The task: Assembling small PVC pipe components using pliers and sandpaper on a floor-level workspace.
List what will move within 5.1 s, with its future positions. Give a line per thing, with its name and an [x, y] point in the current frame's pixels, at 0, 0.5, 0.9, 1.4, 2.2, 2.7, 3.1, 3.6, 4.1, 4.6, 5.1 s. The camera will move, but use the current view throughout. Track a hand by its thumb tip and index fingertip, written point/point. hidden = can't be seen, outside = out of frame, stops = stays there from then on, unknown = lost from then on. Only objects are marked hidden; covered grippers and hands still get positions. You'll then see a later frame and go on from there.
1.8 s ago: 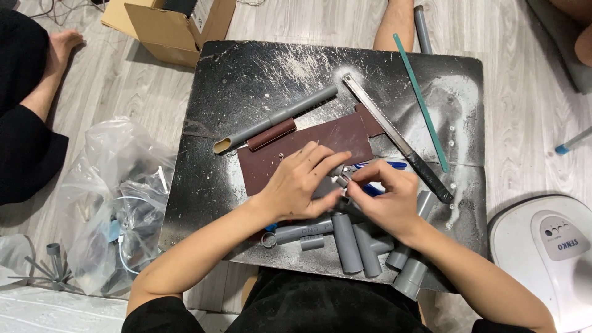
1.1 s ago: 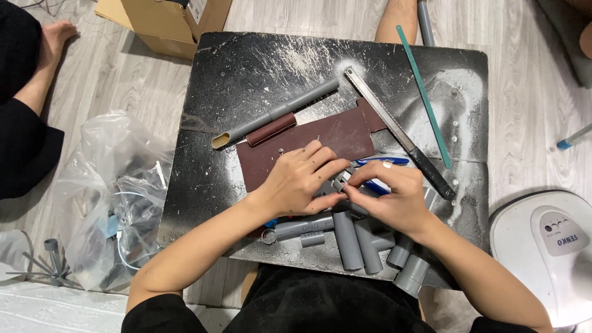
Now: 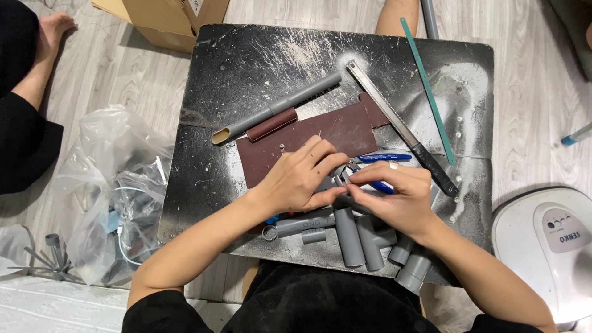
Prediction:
short grey PVC pipe with insert: [327, 182] [327, 191] [328, 192] [329, 201] [326, 217] [329, 222] [328, 221] [327, 214] [328, 183] [331, 185] [333, 186]
left hand: [347, 185]/[345, 158] [351, 200]/[345, 178] [352, 203]/[347, 178] [353, 214]/[342, 194] [359, 226]/[338, 208] [359, 230]/[335, 216] [355, 229]/[334, 218] [351, 218]/[339, 204] [345, 177]/[353, 170] [345, 181]/[350, 173] [341, 182]/[351, 167]
right hand: [350, 181]/[354, 183] [345, 192]/[347, 196] [348, 192]/[351, 194] [347, 203]/[354, 211] [345, 220]/[352, 221] [345, 226]/[350, 226] [348, 233]/[347, 225] [352, 204]/[348, 199] [346, 187]/[349, 171] [346, 193]/[349, 174] [344, 195]/[347, 178]

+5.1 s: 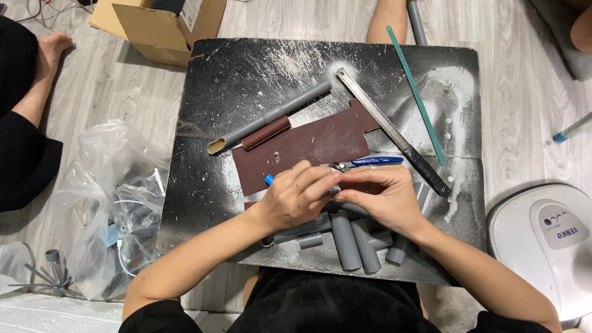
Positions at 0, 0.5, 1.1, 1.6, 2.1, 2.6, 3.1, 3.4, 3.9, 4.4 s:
short grey PVC pipe with insert: [326, 190] [323, 188] [302, 151] hidden hidden hidden hidden hidden [299, 166] [306, 165]
long grey PVC pipe with angled tip: [270, 117] [270, 117] [270, 117] [270, 118] [270, 115] [314, 137] [325, 157] [323, 161] [350, 113] [439, 99]
left hand: [334, 185]/[341, 171] [336, 185]/[347, 169] [315, 147]/[315, 130] [276, 126]/[270, 106] [258, 135]/[257, 116] [298, 134]/[311, 124] [312, 151]/[323, 141] [309, 153]/[321, 143] [325, 162]/[306, 138] [336, 169]/[325, 155]
right hand: [338, 198]/[340, 181] [339, 197]/[340, 182] [376, 136]/[378, 125] [400, 147]/[411, 125] [393, 154]/[401, 131] [366, 153]/[368, 124] [373, 159]/[350, 146] [378, 163]/[349, 149] [380, 140]/[382, 115] [416, 125]/[406, 109]

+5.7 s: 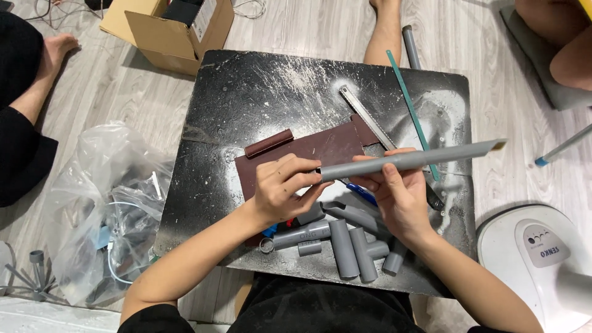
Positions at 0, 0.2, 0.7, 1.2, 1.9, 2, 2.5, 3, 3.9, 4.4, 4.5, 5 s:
short grey PVC pipe with insert: [303, 178] [303, 177] [302, 179] [298, 176] [312, 198] [314, 199] [316, 199] [315, 193] [316, 188] [312, 162] [312, 162] [317, 161]
long grey PVC pipe with angled tip: [412, 160] [421, 164] [422, 165] [408, 152] [411, 190] [410, 191] [408, 200] [406, 204] [410, 198] [403, 171] [396, 164] [325, 118]
left hand: [325, 175]/[319, 178] [325, 172]/[319, 175] [328, 175]/[328, 169] [323, 167]/[323, 160] [336, 201]/[334, 185] [334, 198]/[332, 191] [334, 196]/[334, 192] [334, 191]/[328, 190] [335, 188]/[333, 176] [313, 169]/[318, 154] [313, 169]/[317, 153] [318, 173]/[328, 142]
right hand: [391, 164]/[390, 154] [393, 167]/[395, 156] [387, 169]/[390, 159] [373, 165]/[365, 163] [352, 201]/[346, 181] [351, 198]/[347, 179] [350, 197]/[345, 183] [349, 193]/[349, 180] [350, 189]/[352, 177] [359, 180]/[352, 158] [351, 186]/[346, 168] [365, 179]/[356, 169]

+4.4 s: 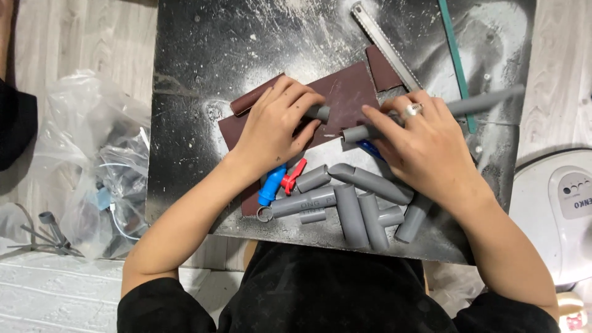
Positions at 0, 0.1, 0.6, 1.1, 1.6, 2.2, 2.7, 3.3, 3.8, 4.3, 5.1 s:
short grey PVC pipe with insert: [314, 112] [313, 112] [319, 111] [322, 113] [317, 106] [309, 109] [302, 111] [278, 97] [255, 82] [320, 133] [334, 145]
long grey PVC pipe with angled tip: [435, 113] [427, 104] [333, 42] stops
short plain grey PVC pipe: [373, 222] [373, 222] [373, 222] [373, 222] [373, 222] [373, 222] [373, 222] [373, 222] [373, 222] [373, 222] [405, 247]
left hand: [315, 121]/[321, 101] [316, 121]/[320, 99] [322, 125]/[335, 84] [325, 135]/[345, 101] [318, 122]/[341, 105] [303, 126]/[324, 98] [292, 113]/[301, 99] [286, 110]/[296, 82] [271, 87]/[271, 64] [331, 143]/[340, 127] [343, 156]/[364, 130]
right hand: [376, 133]/[367, 105] [365, 143]/[358, 120] [384, 135]/[373, 122] [394, 129]/[369, 113] [389, 136]/[373, 123] [375, 142]/[356, 131] [373, 148]/[352, 132] [334, 191]/[317, 178] [445, 103]/[438, 93] [539, 133]/[541, 109] [427, 295]/[412, 242]

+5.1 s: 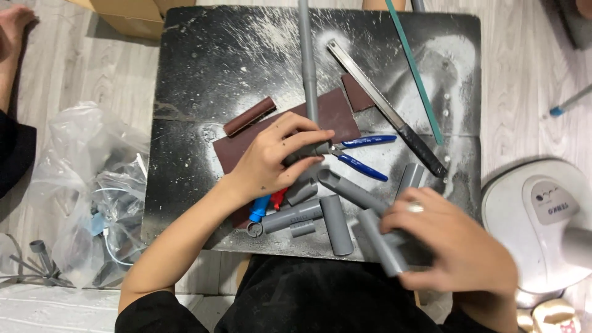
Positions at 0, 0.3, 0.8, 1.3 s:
short grey PVC pipe with insert: [309, 151] [307, 160] [291, 169] [291, 171]
short plain grey PVC pipe: [381, 242] [397, 155] [365, 161] [364, 161]
left hand: [318, 160]/[332, 136] [324, 170]/[324, 149] [320, 176]/[319, 160] [322, 177]/[319, 161]
right hand: [400, 280]/[383, 233] [428, 159]/[384, 132] [382, 167]/[347, 155] [380, 163]/[350, 149]

